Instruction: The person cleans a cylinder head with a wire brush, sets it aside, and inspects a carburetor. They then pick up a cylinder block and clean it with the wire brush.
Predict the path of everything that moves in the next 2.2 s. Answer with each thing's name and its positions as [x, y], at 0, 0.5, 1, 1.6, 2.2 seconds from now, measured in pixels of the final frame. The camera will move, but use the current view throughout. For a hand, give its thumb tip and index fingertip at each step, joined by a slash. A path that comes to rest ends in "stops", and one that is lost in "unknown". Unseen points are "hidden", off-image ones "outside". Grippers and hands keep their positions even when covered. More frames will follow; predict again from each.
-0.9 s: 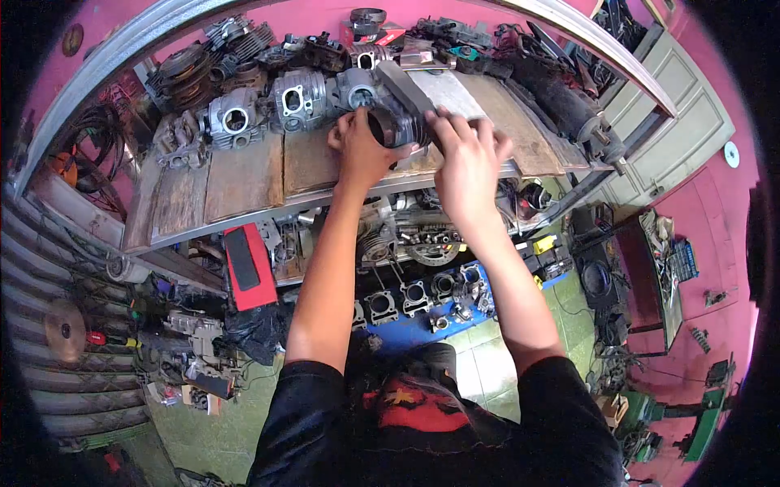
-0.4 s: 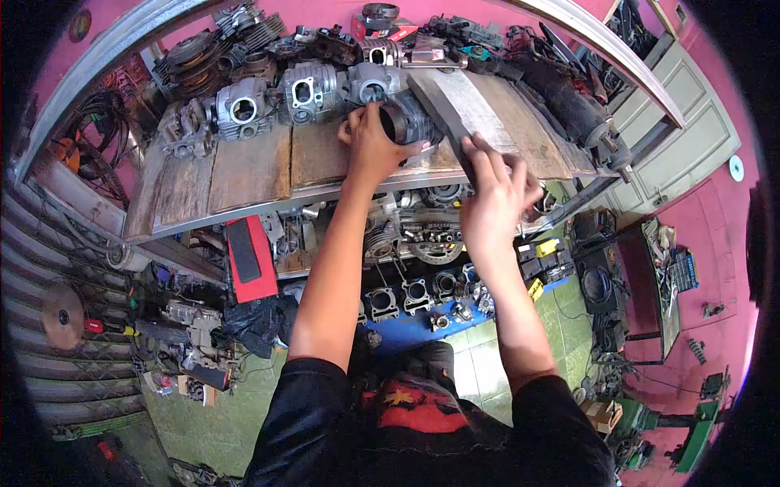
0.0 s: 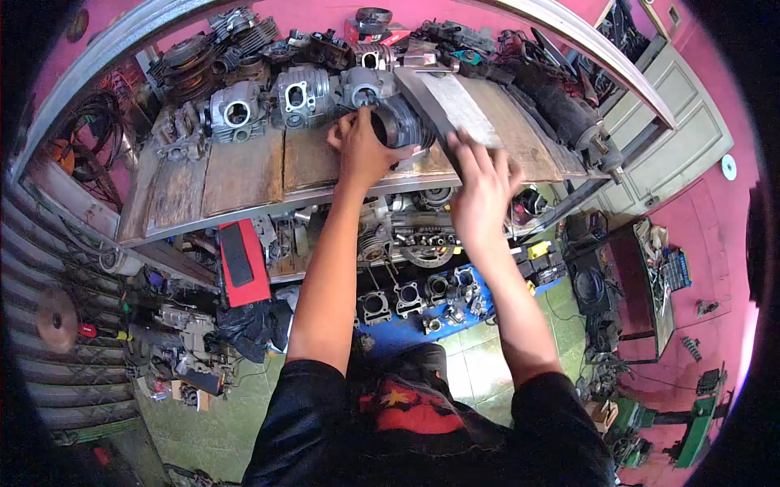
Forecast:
long flat metal file: [434, 114] [414, 87] [442, 108] [456, 123] [468, 162]
right hand: [469, 181]/[455, 136] [451, 125]/[440, 97] [472, 174]/[461, 127] [492, 182]/[479, 139] [488, 240]/[486, 189]

